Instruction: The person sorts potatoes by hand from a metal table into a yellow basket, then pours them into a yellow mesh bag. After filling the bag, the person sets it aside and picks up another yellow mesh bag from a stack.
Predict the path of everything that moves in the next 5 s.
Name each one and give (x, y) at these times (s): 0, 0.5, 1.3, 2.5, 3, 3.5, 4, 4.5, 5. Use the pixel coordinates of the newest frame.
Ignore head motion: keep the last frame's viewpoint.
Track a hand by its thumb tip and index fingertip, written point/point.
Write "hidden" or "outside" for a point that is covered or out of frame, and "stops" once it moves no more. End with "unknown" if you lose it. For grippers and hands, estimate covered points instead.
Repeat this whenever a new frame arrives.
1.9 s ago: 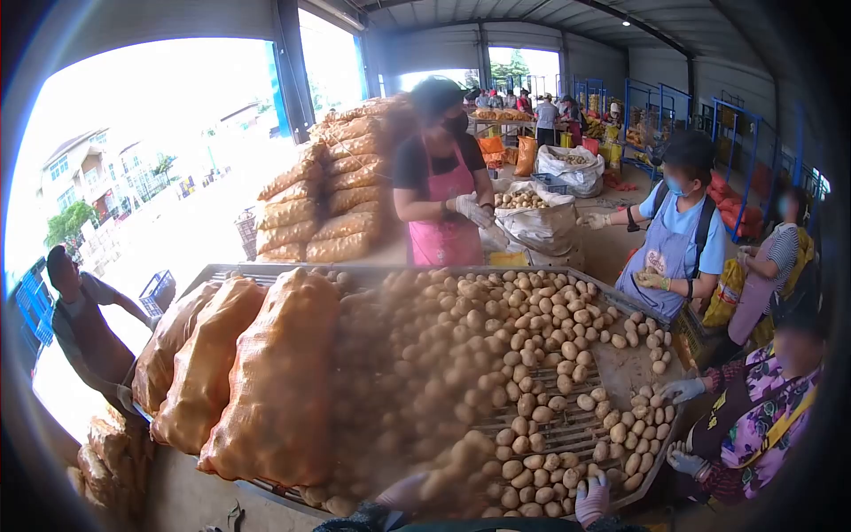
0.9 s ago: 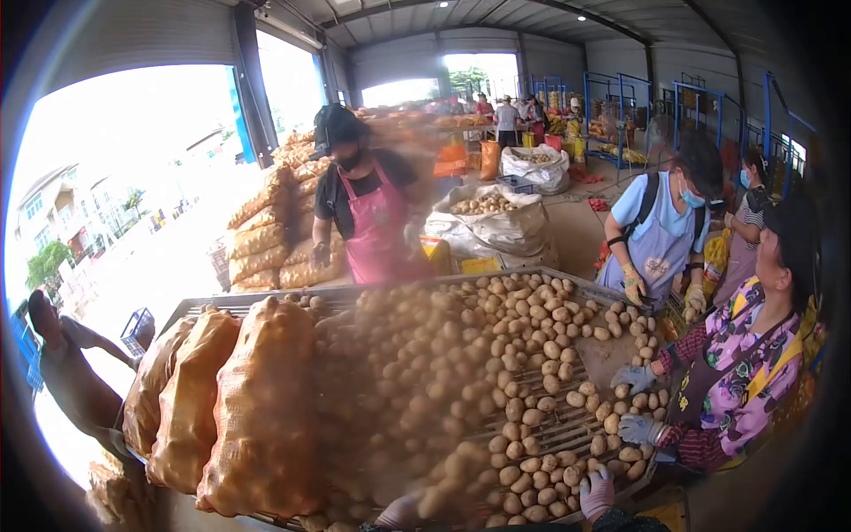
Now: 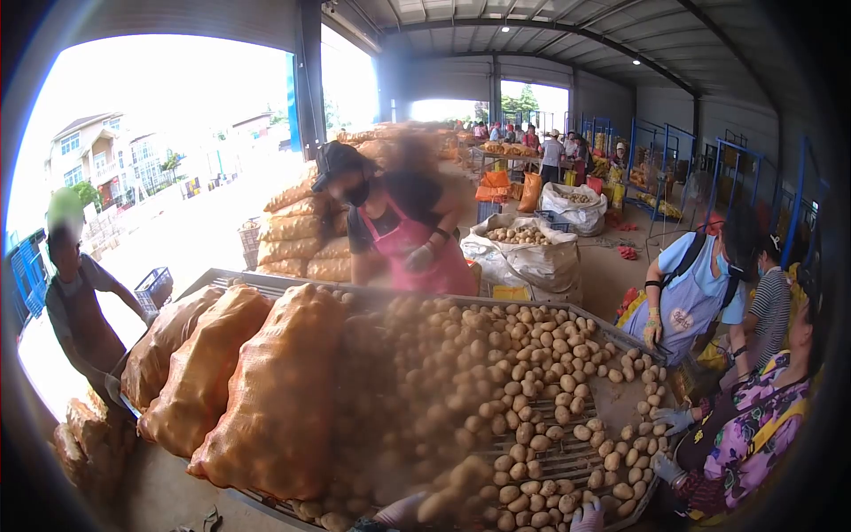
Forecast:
left hand: (424, 493)/(441, 499) (436, 499)/(451, 502) (441, 515)/(453, 508) (441, 514)/(453, 509) (440, 514)/(451, 510) (429, 502)/(442, 501) (440, 512)/(450, 508) (422, 493)/(444, 501) (420, 491)/(439, 501)

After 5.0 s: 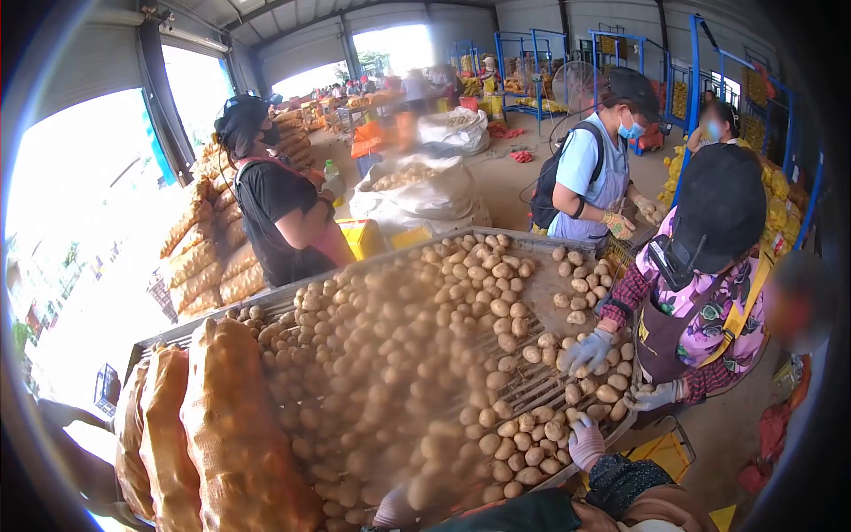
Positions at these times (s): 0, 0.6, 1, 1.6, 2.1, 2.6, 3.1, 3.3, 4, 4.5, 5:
handful of large potatoes: hidden hidden hidden hidden hidden hidden (430, 468) (430, 468) (430, 468) (423, 451) (448, 460)
left hand: (399, 479)/(422, 480) (425, 498)/(425, 481) (414, 485)/(426, 478) (421, 490)/(426, 481) (407, 484)/(426, 481) (421, 491)/(432, 481) (443, 496)/(438, 483) (433, 495)/(432, 489) (401, 478)/(421, 480) (403, 471)/(419, 465) (408, 460)/(422, 453)
right hand: (573, 433)/(573, 424) (570, 432)/(571, 424) (571, 432)/(572, 422) (568, 435)/(569, 425) (571, 435)/(572, 422) (573, 432)/(573, 423) (572, 428)/(571, 419) (574, 427)/(574, 419) (512, 467)/(503, 449) (447, 435)/(434, 421) (445, 453)/(436, 449)

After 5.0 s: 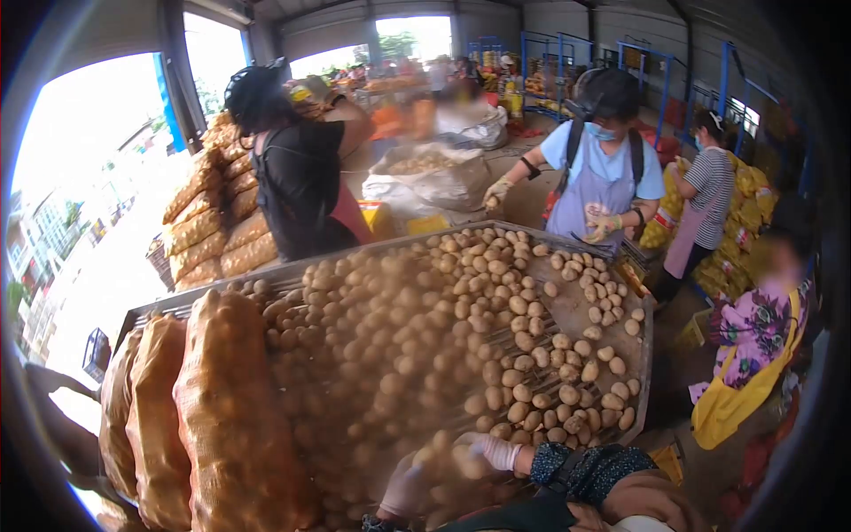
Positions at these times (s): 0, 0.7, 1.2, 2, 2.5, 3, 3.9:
handful of large potatoes: (467, 460) (525, 441) (601, 456) (665, 483) hidden hidden hidden
left hand: (429, 459)/(441, 451) (472, 449)/(472, 433) (457, 464)/(441, 444) (460, 458)/(451, 446) (405, 459)/(422, 459) (408, 456)/(419, 453) (427, 448)/(442, 444)
right hand: (461, 452)/(450, 447) (536, 419)/(507, 423) (605, 439)/(585, 438) (672, 482)/(665, 481) (630, 443)/(630, 438) (460, 429)/(449, 420) (454, 447)/(446, 434)

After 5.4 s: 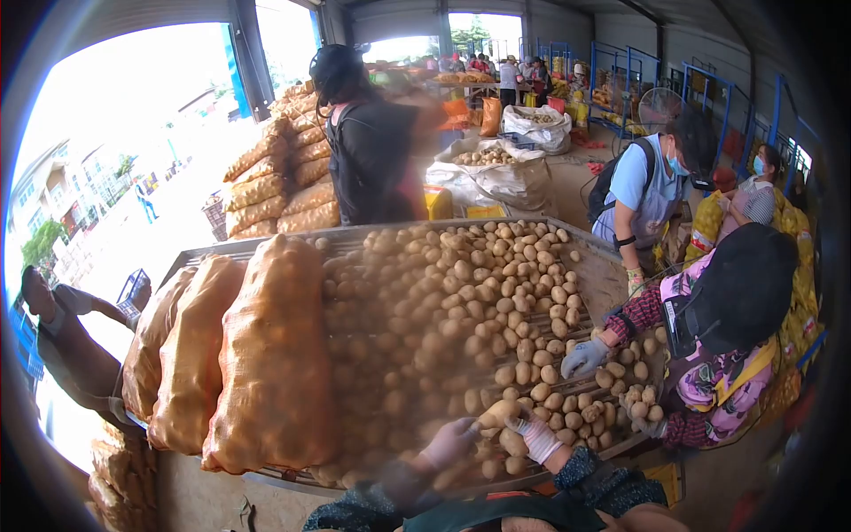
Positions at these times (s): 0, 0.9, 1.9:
handful of oblong potatoes: (500, 416) (643, 479) hidden
left hand: (479, 425)/(481, 420) (489, 466)/(492, 435) (434, 447)/(432, 426)
right hand: (504, 417)/(501, 407) (657, 477)/(648, 475) (487, 404)/(485, 395)

